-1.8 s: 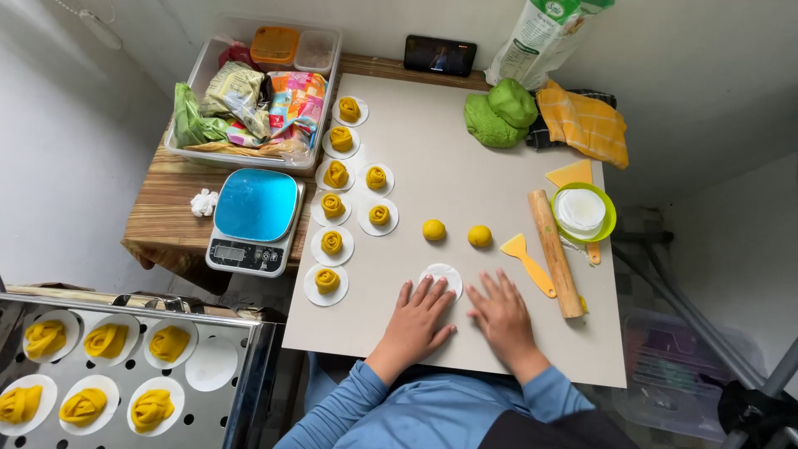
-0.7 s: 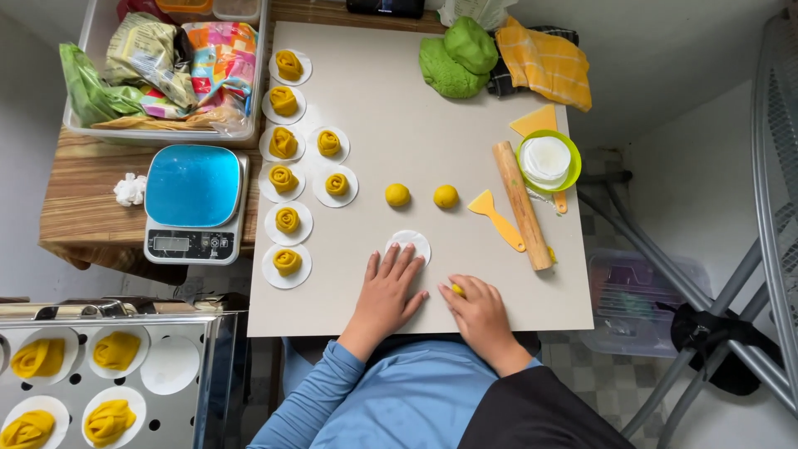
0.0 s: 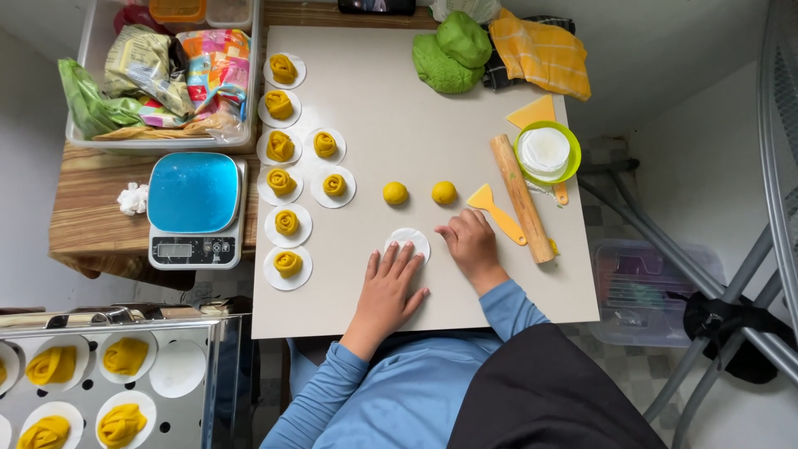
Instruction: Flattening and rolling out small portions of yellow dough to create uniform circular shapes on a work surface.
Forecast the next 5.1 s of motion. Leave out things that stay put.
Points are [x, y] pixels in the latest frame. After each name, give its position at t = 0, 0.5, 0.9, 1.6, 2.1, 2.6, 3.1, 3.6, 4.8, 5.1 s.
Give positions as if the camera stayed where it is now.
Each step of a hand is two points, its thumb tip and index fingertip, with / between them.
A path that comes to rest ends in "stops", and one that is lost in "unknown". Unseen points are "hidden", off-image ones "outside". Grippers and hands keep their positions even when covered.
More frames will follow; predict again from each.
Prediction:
small yellow dough piece: hidden hidden [452, 262] [434, 268] [420, 274] [405, 294] [393, 280] [409, 292] [397, 276] [413, 273]
round white paper liner: [408, 247] [408, 247] [408, 247] [408, 247] [408, 247] [408, 247] [401, 251] [416, 270] [455, 161] [455, 161]
left hand: [427, 289]/[421, 257] [427, 286]/[422, 251] [428, 290]/[417, 256] [446, 290]/[449, 275] [433, 272]/[427, 260] [398, 273]/[404, 292] [403, 264]/[399, 270] [401, 269]/[405, 289] [380, 250]/[397, 260] [411, 246]/[402, 257]
right hand: [433, 229]/[457, 239] [446, 283]/[465, 276] [429, 218]/[443, 205] [484, 269]/[480, 297] [447, 283]/[439, 229] [412, 291]/[400, 264] [408, 267]/[405, 258] [415, 268]/[421, 258] [393, 293]/[411, 281] [406, 277]/[415, 278]

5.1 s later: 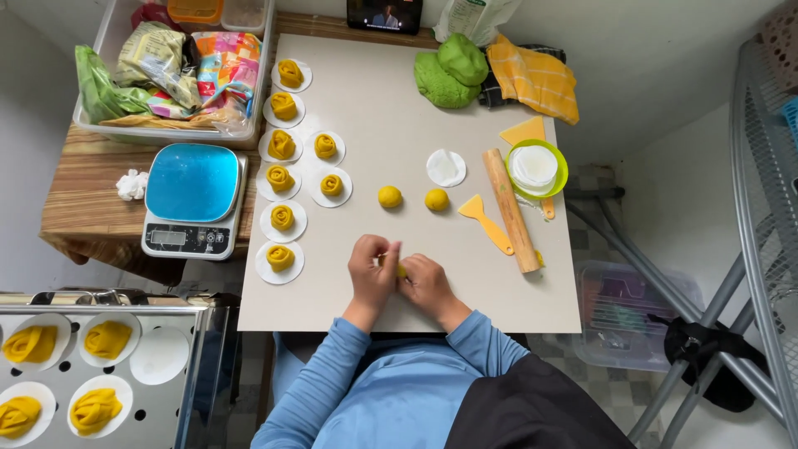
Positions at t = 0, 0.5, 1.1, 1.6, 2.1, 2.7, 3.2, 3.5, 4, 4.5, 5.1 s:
small yellow dough piece: [399, 271] [400, 263] [388, 230] [391, 245] [379, 245] [370, 246] [362, 247] [365, 245] [394, 229] [389, 239] [382, 250]
left hand: [398, 242]/[389, 253] [392, 237]/[402, 261] [384, 225]/[372, 218] [378, 218]/[392, 236] [362, 239]/[387, 237] [405, 236]/[402, 235] [338, 230]/[362, 235] [331, 235]/[367, 228] [393, 241]/[395, 205] [404, 237]/[402, 233] [405, 235]/[384, 253]
right hand: [392, 275]/[401, 277] [393, 269]/[410, 276] [388, 244]/[401, 249] [383, 252]/[401, 255] [377, 264]/[391, 249] [397, 243]/[402, 258] [393, 250]/[390, 249] [375, 266]/[385, 251] [391, 242]/[401, 232] [399, 234]/[408, 251] [414, 235]/[410, 257]

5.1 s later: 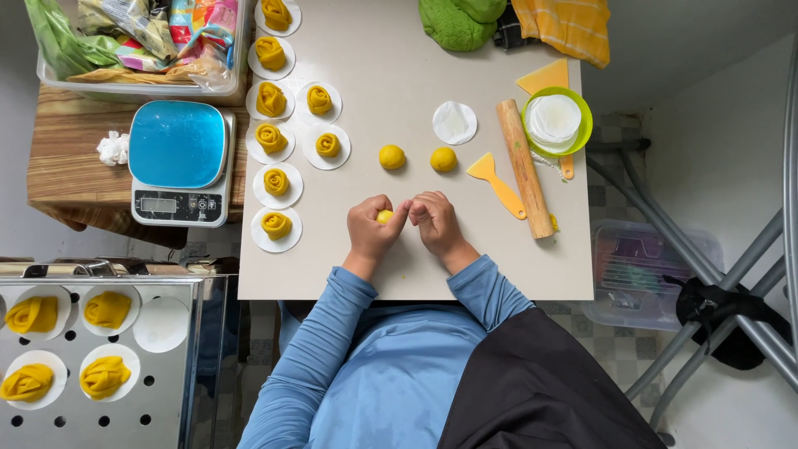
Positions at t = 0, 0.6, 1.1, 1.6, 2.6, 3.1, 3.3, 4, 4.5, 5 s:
small yellow dough piece: [385, 217] [394, 222] [401, 227] [384, 192] [384, 206] [392, 227] [388, 225] [397, 241] [403, 222] [383, 229]
left hand: [409, 201]/[387, 220] [394, 197]/[412, 199] [425, 216]/[408, 218] [378, 195]/[379, 178] [401, 191]/[389, 195] [383, 190]/[392, 212] [371, 187]/[379, 213] [389, 222]/[388, 230] [394, 208]/[396, 206] [361, 201]/[380, 223]
right hand: [418, 203]/[414, 225] [426, 194]/[420, 214] [435, 189]/[424, 208] [399, 198]/[413, 211] [389, 221]/[407, 219] [380, 236]/[412, 233] [376, 240]/[401, 231] [392, 239]/[404, 237] [387, 228]/[404, 224] [378, 255]/[395, 231]

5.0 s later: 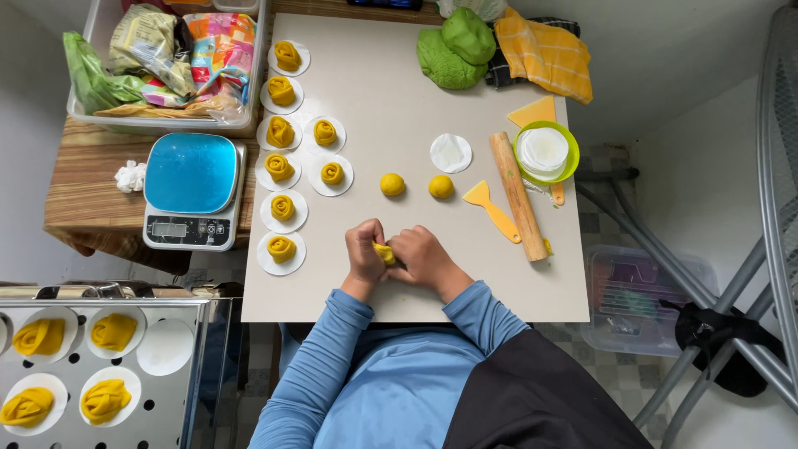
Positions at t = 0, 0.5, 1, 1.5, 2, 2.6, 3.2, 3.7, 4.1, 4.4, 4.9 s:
small yellow dough piece: [384, 253] [391, 251] [397, 248] [379, 255] [381, 251] [383, 246] [392, 249] [385, 236] [387, 237] stops
left hand: [364, 226]/[381, 247] [392, 242]/[386, 254] [392, 232]/[393, 236] [345, 230]/[374, 247] [396, 227]/[397, 239] [367, 225]/[383, 232] [384, 223]/[397, 241] [390, 222]/[381, 219] [396, 239]/[394, 251] [381, 234]/[382, 250] [370, 216]/[394, 222]
right hand: [379, 278]/[395, 255] [402, 250]/[409, 260] [387, 255]/[404, 255] [375, 280]/[390, 259] [390, 253]/[407, 261] [384, 257]/[392, 256] [390, 257]/[403, 257] [387, 252]/[405, 254] [389, 256]/[410, 260] [382, 277]/[396, 260] [387, 257]/[397, 242]

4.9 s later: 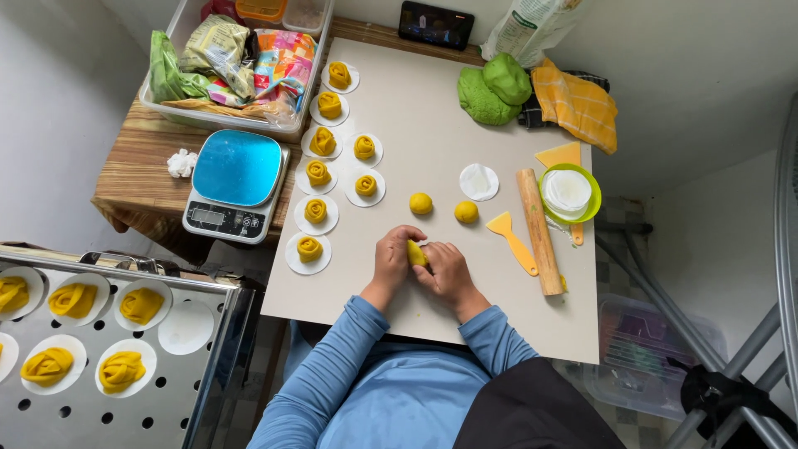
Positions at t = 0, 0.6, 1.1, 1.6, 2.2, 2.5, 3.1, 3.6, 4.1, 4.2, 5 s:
small yellow dough piece: [416, 253] [426, 255] [414, 246] [414, 260] [436, 241] [441, 248] [430, 248] stops
left hand: [402, 228]/[422, 237] [440, 262]/[441, 229] [429, 241]/[427, 226] [413, 232]/[416, 261] [430, 246]/[431, 223] [446, 257]/[432, 248] [422, 238]/[427, 253] [442, 254]/[418, 242] [437, 251]/[419, 258] [431, 246]/[430, 259] [440, 258]/[426, 246]
right hand: [411, 269]/[421, 257] [441, 251]/[441, 265] [438, 235]/[440, 243] [428, 246]/[434, 241] [434, 245]/[438, 244] [446, 245]/[443, 259] [417, 265]/[433, 266] [436, 253]/[437, 270] [428, 255]/[441, 277] [419, 263]/[442, 278] [433, 256]/[442, 270]

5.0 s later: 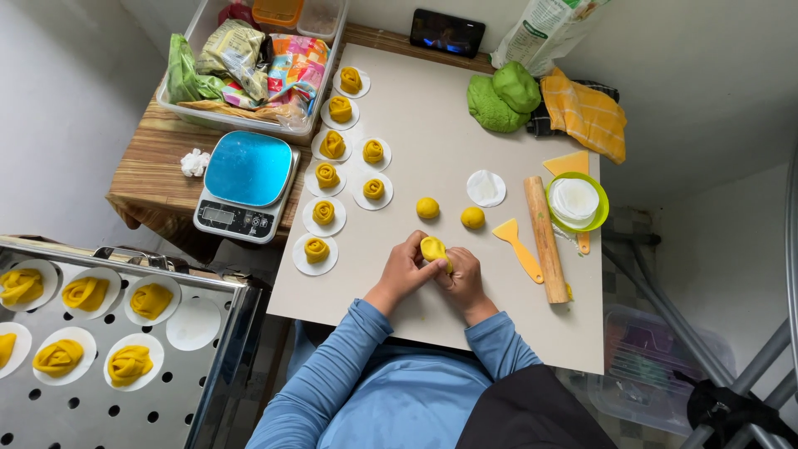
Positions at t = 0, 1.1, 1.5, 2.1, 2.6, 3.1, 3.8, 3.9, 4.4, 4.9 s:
small yellow dough piece: [434, 251] [440, 254] [445, 260] [438, 254] [445, 252] [441, 248] [442, 252] [451, 245] [439, 253] [434, 251]
left hand: [446, 261]/[432, 249] [440, 255]/[436, 261] [450, 271]/[438, 262] [436, 258]/[428, 269] [441, 264]/[436, 267] [446, 258]/[442, 239] [435, 249]/[431, 238] [444, 257]/[428, 237] [450, 266]/[431, 253] [443, 254]/[432, 258]
right hand: [439, 259]/[447, 274] [449, 256]/[449, 270] [456, 257]/[453, 274] [445, 256]/[445, 270] [449, 258]/[446, 262] [451, 248]/[446, 269] [450, 252]/[447, 267] [468, 247]/[459, 263] [465, 257]/[449, 273] [458, 253]/[448, 272]

